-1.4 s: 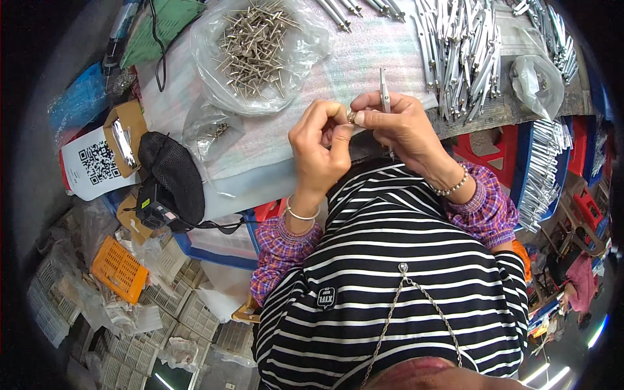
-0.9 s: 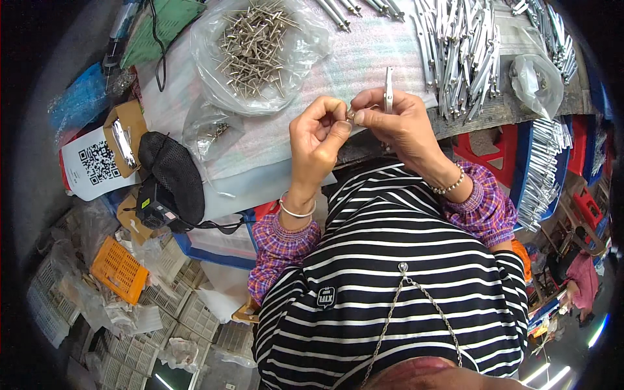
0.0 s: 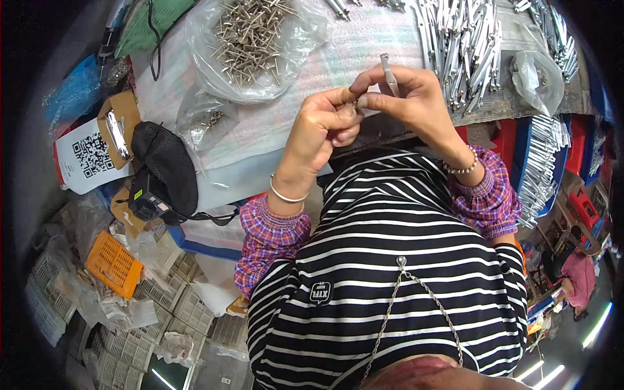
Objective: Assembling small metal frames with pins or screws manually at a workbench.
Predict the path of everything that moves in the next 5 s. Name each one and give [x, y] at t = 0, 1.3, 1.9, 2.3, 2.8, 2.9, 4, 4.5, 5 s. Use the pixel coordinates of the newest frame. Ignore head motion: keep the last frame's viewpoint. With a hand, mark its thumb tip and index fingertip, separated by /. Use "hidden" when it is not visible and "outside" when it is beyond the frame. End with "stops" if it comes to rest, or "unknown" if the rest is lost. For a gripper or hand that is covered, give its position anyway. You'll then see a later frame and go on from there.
left hand: [353, 112]/[364, 98] [348, 106]/[345, 107] [351, 107]/[347, 107] [352, 107]/[350, 107] [351, 106]/[345, 106] [351, 109]/[349, 106] [353, 104]/[355, 96] [350, 106]/[351, 99] [342, 106]/[339, 104]

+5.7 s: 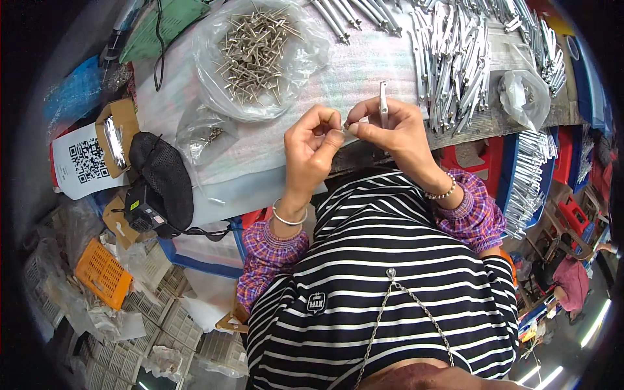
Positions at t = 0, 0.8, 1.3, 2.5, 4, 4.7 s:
tiny metal spring piece: [345, 127] [348, 134] [345, 130] [343, 131] [342, 128] [356, 135]
right hand: [355, 129]/[353, 120] [357, 138]/[358, 128] [355, 128]/[361, 118] [359, 138]/[356, 126] [362, 133]/[369, 121] [365, 135]/[370, 119]

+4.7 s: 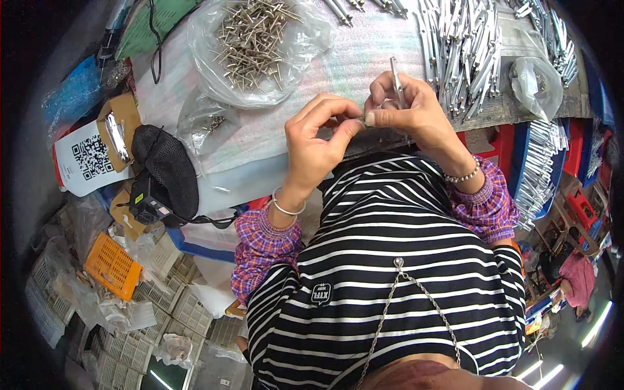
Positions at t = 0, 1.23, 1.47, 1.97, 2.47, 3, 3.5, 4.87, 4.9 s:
slim silver metal bar: [400, 96] [398, 99] [398, 97] [419, 82] [400, 93] [403, 101] [399, 106] stops
left hand: [355, 122]/[355, 112] [354, 125]/[351, 122] [356, 124]/[352, 122] [419, 210]/[431, 201] [479, 352]/[488, 352] [358, 128]/[356, 118] [358, 128]/[355, 124] [358, 122]/[358, 127] [358, 122]/[359, 128]
right hand: [370, 120]/[376, 103] [368, 122]/[373, 106] [371, 124]/[373, 108] [398, 96]/[395, 92] [383, 108]/[379, 106] [378, 120]/[374, 109] [371, 126]/[371, 113] stops

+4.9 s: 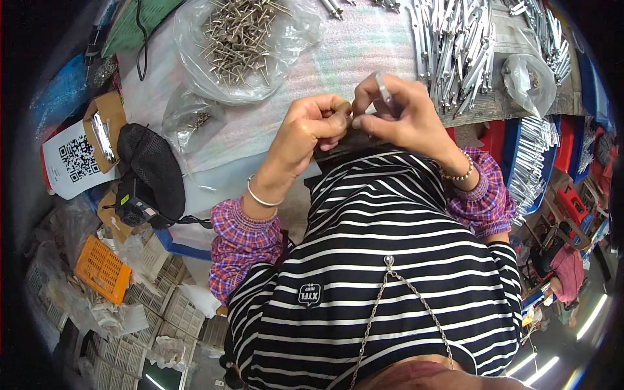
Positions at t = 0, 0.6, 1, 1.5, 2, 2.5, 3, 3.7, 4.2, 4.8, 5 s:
slim silver metal bar: [387, 99] [392, 102] [394, 97] [391, 98] [390, 100] [387, 100] [385, 98] [377, 102] [373, 110] [365, 111] [364, 114]
tiny metal spring piece: [351, 118] [354, 118] [357, 116] [361, 115] [355, 118] [355, 121] [350, 118] [344, 120] [339, 116] stops
left hand: [348, 117]/[348, 123] [352, 114]/[352, 117] [349, 117]/[354, 104] [349, 118]/[354, 109] [346, 114]/[348, 109] [346, 119]/[344, 113] [344, 119]/[340, 118] [343, 118]/[340, 119] [336, 109]/[338, 111] [333, 106]/[338, 106] [334, 106]/[338, 104]
right hand: [364, 125]/[364, 108] [366, 124]/[367, 112] [365, 121]/[368, 100] [367, 119]/[364, 102] [363, 119]/[357, 103] [360, 117]/[353, 102] [358, 118]/[353, 102] [350, 121]/[348, 120] [351, 123]/[353, 109] [351, 119]/[351, 102] [353, 119]/[350, 101]

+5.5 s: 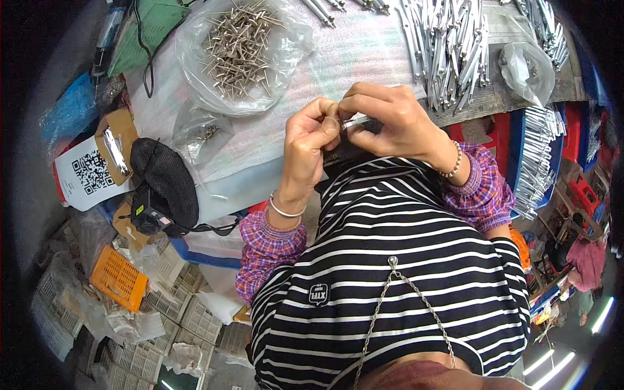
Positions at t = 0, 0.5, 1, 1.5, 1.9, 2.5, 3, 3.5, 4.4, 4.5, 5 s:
slim silver metal bar: [362, 121] [377, 99] [359, 117] [361, 123] [360, 109] [355, 104] [365, 111] [363, 109] [354, 87] [353, 84] [376, 81]
tiny metal spring piece: [339, 120] [339, 115] [333, 118] [335, 120] hidden hidden hidden hidden [323, 108] [321, 109] [337, 99]
left hand: [338, 117]/[340, 115] [332, 114]/[335, 115] [333, 115]/[332, 112] [336, 118]/[341, 119] [337, 109]/[332, 114] [338, 100]/[333, 96] [331, 122]/[338, 116] [328, 127]/[328, 125] [321, 109]/[312, 108] [320, 106]/[310, 106] [330, 104]/[326, 100]
right hand: [358, 126]/[348, 110] [352, 117]/[354, 111] [349, 119]/[344, 107] [353, 126]/[346, 114] [348, 123]/[349, 109] [353, 117]/[361, 104] [358, 136]/[365, 124] [346, 137]/[344, 120] [324, 111]/[328, 106] [326, 109]/[328, 102] [343, 98]/[342, 91]

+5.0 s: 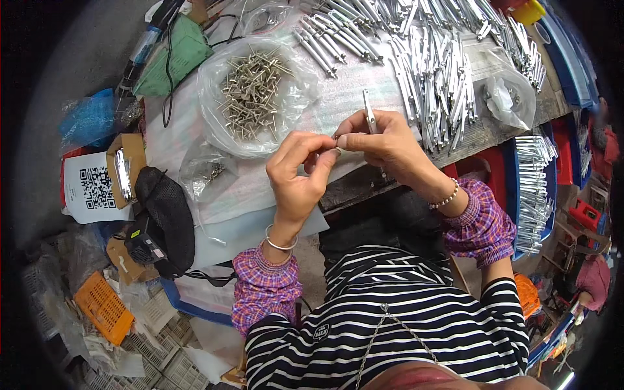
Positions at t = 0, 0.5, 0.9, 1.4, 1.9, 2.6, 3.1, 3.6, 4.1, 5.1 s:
slim silver metal bar: [372, 126] [370, 127] [368, 129] [368, 132] [366, 134] [375, 137] [360, 137] [346, 152] [356, 147] [311, 165]
tiny metal spring piece: [337, 145] [335, 147] [338, 155] [336, 159] [336, 163] [333, 161] hidden hidden hidden hidden
left hand: [331, 150]/[327, 145] [329, 152]/[327, 144] [333, 158]/[331, 151] [337, 162]/[330, 157] [338, 167]/[330, 163] [334, 161]/[330, 160] [310, 168]/[307, 164] [300, 168]/[303, 160] [300, 168]/[301, 160] [217, 171]/[210, 163]
right hand: [343, 143]/[342, 137] [343, 148]/[342, 141] [341, 153]/[340, 142] [342, 156]/[340, 145] [339, 159]/[339, 149] [350, 163]/[357, 158] [357, 151]/[350, 143] [355, 158]/[347, 151] [361, 153]/[351, 146] [318, 170]/[314, 165]

